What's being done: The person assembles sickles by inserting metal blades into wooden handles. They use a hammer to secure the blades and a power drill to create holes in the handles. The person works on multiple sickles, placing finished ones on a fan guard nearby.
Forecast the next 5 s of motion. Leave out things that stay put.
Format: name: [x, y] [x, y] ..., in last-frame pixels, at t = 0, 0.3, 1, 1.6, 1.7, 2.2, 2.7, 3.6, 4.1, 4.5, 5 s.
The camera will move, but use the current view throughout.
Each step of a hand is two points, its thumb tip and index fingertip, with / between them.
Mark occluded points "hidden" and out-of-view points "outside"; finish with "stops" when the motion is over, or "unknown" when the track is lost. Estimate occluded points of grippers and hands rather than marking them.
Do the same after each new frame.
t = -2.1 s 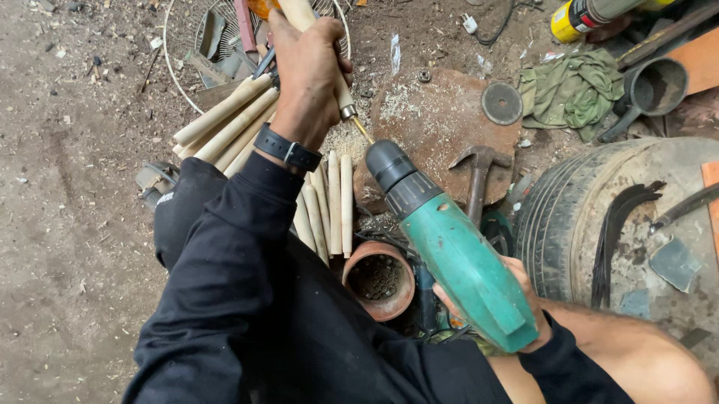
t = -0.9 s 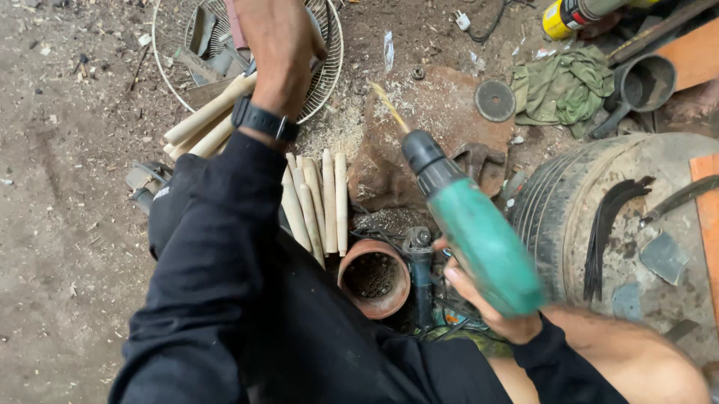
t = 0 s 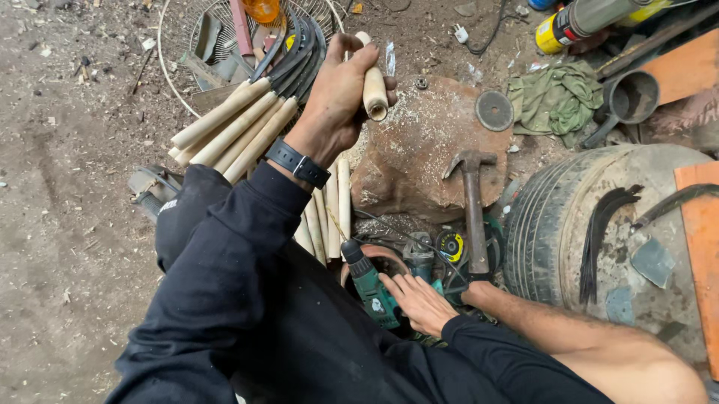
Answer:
green cordless drill: [372, 290] [374, 290] [374, 296] [387, 300] stops
wooden handle with metal ferrule: [372, 81] [381, 64] [438, 101] [437, 144] [447, 176] [457, 183] [460, 164] [434, 173] [426, 182] [424, 190] [421, 198]
curved metal sickle blade: hidden hidden hidden hidden [595, 226] [590, 231] outside outside outside outside outside
left hand: [371, 49]/[365, 41] [398, 62]/[372, 23] [438, 138]/[440, 111] [447, 149]/[447, 150] [445, 168]/[459, 171] [448, 209]/[469, 184] [455, 185]/[467, 169] [450, 197]/[458, 186] [461, 201]/[461, 183] [463, 207]/[459, 188] [471, 213]/[457, 201]
right hand: [415, 312]/[383, 272] [410, 312]/[386, 272] [403, 311]/[389, 270] [576, 253]/[581, 245] [576, 266]/[589, 261] [585, 276]/[588, 274] [700, 193]/[704, 184] [590, 207]/[608, 196] [602, 200]/[620, 189] [581, 193]/[599, 182] [588, 188]/[592, 178]

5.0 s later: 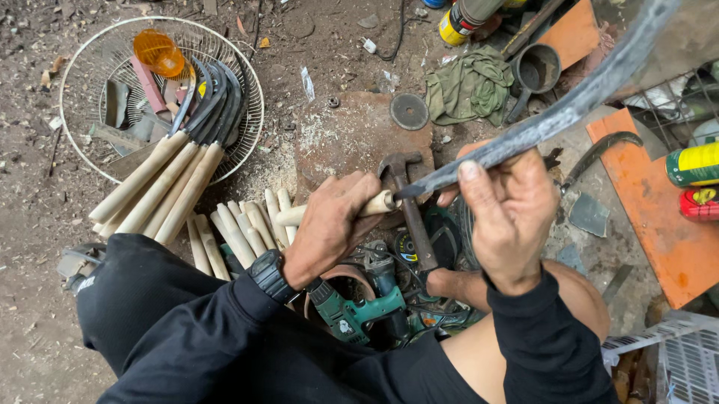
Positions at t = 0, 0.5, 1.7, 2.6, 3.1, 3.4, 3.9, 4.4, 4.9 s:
wooden handle with metal ferrule: [337, 210] [331, 212] [347, 226] [387, 200] [381, 199] [377, 193] [391, 133] [371, 136] [375, 145]
curved metal sickle blade: [562, 116] [563, 121] [366, 50] [485, 93] [466, 104] [460, 100] [460, 57] [407, 49] [412, 46]
left hand: [388, 212]/[370, 204] [387, 214]/[370, 200] [382, 174]/[372, 170] [400, 210]/[392, 191] [397, 208]/[380, 197] [396, 204]/[377, 198] [409, 148]/[402, 133] [390, 145]/[385, 126] [390, 153]/[383, 136]
right hand: [467, 166]/[469, 157] [471, 170]/[474, 162] [421, 136]/[407, 129] [433, 143]/[437, 143] [411, 162]/[412, 158] [407, 155]/[409, 154] [420, 102]/[426, 104] [381, 109]/[384, 97] [391, 115]/[393, 96]

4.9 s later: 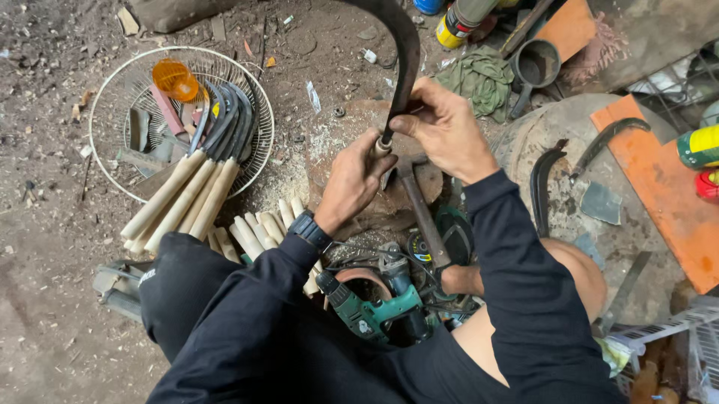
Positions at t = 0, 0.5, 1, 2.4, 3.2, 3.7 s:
wooden handle with metal ferrule: [379, 151] [378, 158] [374, 158] [384, 163] [340, 202] [320, 229]
curved metal sickle blade: [407, 56] [457, 62] [437, 63] [431, 81] [250, 20] [228, 87]
left hand: [393, 158]/[386, 143] [389, 168]/[381, 159] [384, 166]/[377, 157] [397, 171]/[393, 150] [198, 13]/[264, 32] [180, 17]/[214, 38]
right hand: [391, 122]/[392, 104] [416, 107]/[424, 93] [397, 128]/[402, 117] [403, 123]/[404, 110] [321, 224]/[325, 214] [303, 261]/[312, 245]

